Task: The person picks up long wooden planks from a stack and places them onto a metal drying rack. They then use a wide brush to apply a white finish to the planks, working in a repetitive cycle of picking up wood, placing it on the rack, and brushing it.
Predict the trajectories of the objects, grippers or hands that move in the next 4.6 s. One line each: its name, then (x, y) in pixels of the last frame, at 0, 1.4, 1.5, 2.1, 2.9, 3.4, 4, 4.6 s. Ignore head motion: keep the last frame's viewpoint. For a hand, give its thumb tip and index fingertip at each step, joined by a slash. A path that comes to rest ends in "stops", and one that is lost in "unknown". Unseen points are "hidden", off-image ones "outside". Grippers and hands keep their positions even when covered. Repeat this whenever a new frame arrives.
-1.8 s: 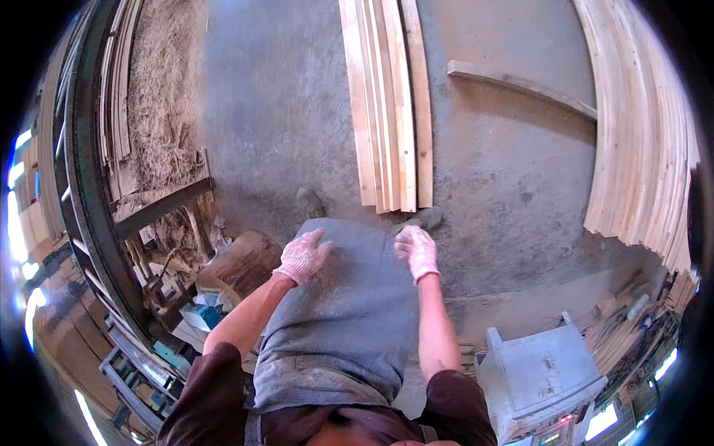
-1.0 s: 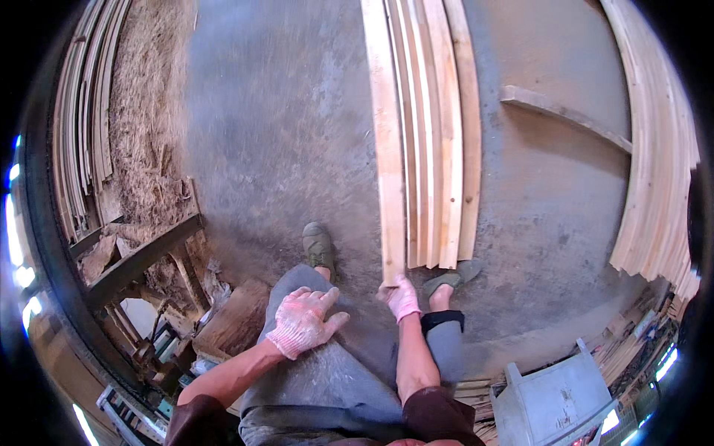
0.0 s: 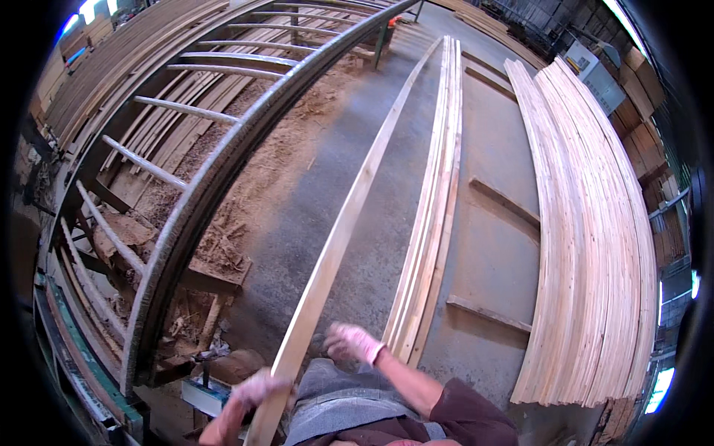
long pale wooden plank: (355, 201) (350, 97) (353, 95) (377, 80) (326, 52) (327, 52) (322, 45) (312, 46)
left hand: (292, 384)/(296, 388) (270, 221)/(264, 221) (263, 234)/(253, 237) (285, 296)/(279, 286) (202, 285)/(181, 262) (236, 188)/(213, 181) (219, 159)/(204, 155) (199, 162)/(198, 167)
right hand: (334, 328)/(325, 336) (339, 164)/(329, 177) (348, 150)/(337, 164) (355, 133)/(354, 138) (301, 85)/(295, 87) (289, 85)/(286, 88) (277, 71)/(272, 78) (267, 60)/(259, 67)

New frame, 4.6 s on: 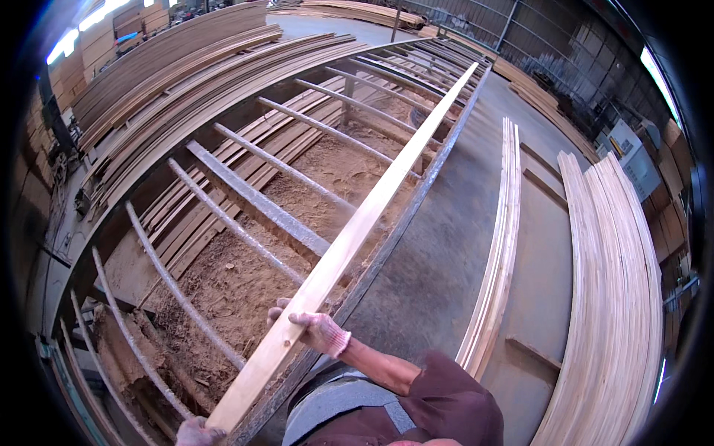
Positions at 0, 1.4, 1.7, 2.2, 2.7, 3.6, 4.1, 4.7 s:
long pale wooden plank: (368, 214) (320, 216) (204, 374) (227, 424) outside hidden hidden hidden
left hand: (219, 430)/(218, 428) (238, 338)/(218, 348) (256, 337)/(235, 337) (286, 369)/(268, 375) (296, 379)/(271, 377) outside outside outside
right hand: (295, 316)/(280, 305) (347, 250)/(342, 246) (313, 266)/(301, 242) (344, 291)/(340, 282) (291, 361)/(272, 351) outside outside unknown

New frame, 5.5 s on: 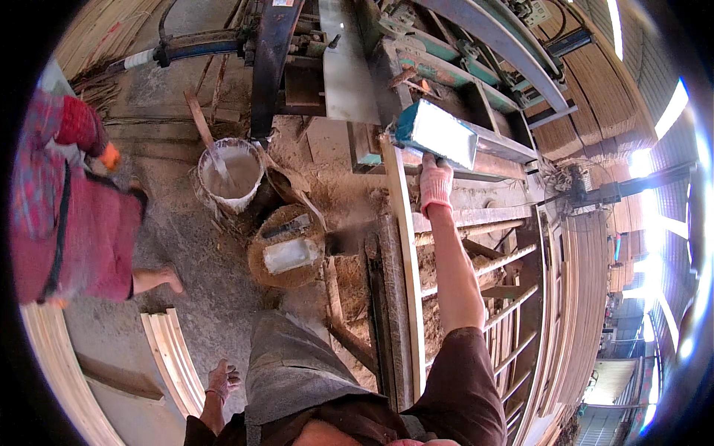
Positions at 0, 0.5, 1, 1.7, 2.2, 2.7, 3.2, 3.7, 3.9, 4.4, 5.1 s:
blue box-shaped applicator with handle: (436, 135) (447, 251) (449, 443) outside outside outside outside stops
left hand: (225, 358)/(234, 370) (243, 364)/(251, 370) (304, 406)/(305, 403) outside outside outside outside outside outside outside outside
right hand: (427, 154)/(427, 167) (443, 268)/(441, 267) (442, 441)/(443, 435) outside outside outside outside outside stops

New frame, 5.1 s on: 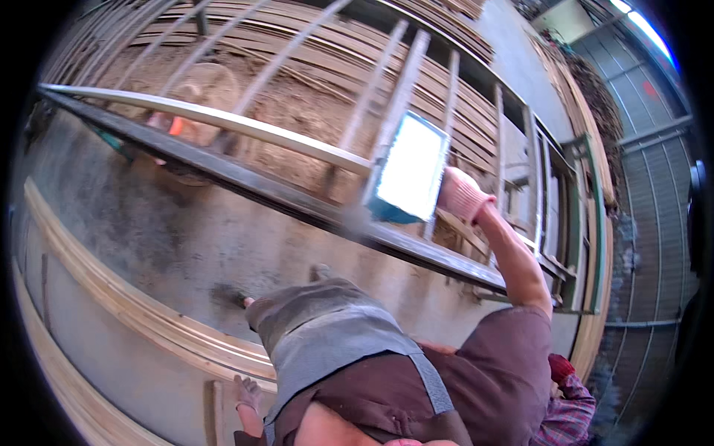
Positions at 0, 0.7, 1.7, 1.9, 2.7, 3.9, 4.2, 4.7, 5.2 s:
blue box-shaped applicator with handle: (408, 168) (534, 237) (557, 235) (544, 225) (302, 110) hidden hidden hidden hidden
left hand: (234, 373)/(247, 376) (345, 383)/(351, 389) (415, 378)/(421, 379) (415, 380)/(419, 380) (238, 369)/(250, 367) (64, 255)/(69, 256) (43, 231)/(47, 233) (26, 192)/(30, 193) unknown
right hand: (440, 193)/(440, 187) (533, 237)/(531, 232) (550, 234)/(548, 228) (538, 224)/(533, 218) (338, 130)/(341, 121) (61, 82)/(66, 78) unknown

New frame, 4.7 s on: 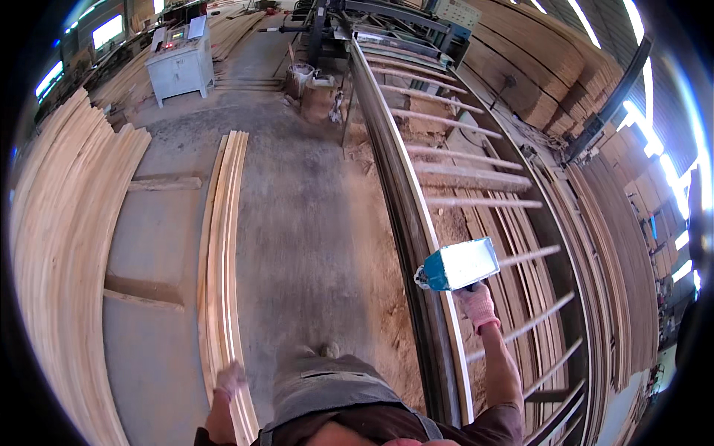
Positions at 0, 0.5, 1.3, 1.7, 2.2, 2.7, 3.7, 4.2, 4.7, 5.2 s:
long pale wooden plank: (425, 217) (425, 217) (425, 217) (425, 217) (425, 217) (425, 217) (425, 217) (425, 217) (384, 77) (400, 95)
blue box-shaped applicator with handle: (459, 265) (415, 138) (375, 64) (365, 47) (356, 34) (351, 33) (331, 81) (328, 73) stops
left hand: (236, 361)/(244, 369) (229, 229)/(232, 240) (259, 148)/(260, 157) (266, 89)/(268, 97) (275, 96)/(277, 104) (263, 85)/(263, 94) (252, 86)/(251, 92) (284, 76)/(281, 78) (342, 56)/(341, 63) (370, 57)/(367, 67)
right hand: (457, 288)/(463, 286) (415, 154)/(419, 160) (375, 72)/(380, 75) (365, 51)/(370, 55) (353, 37)/(358, 41) (350, 37)/(353, 40) (330, 92)/(333, 93) (347, 71)/(351, 74) (375, 72)/(378, 73) (395, 106)/(396, 114)

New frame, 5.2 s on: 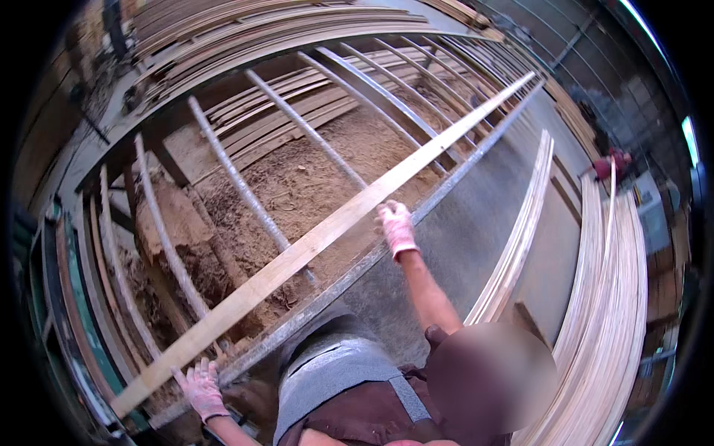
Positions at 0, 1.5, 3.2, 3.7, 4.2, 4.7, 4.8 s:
long pale wooden plank: (363, 203) (346, 111) hidden hidden hidden hidden hidden
left hand: (173, 372)/(184, 366) (181, 222)/(188, 222) outside outside/(438, 445) outside outside outside
right hand: (373, 209)/(379, 205) (374, 112)/(370, 116) (310, 402)/(308, 398) outside outside outside outside

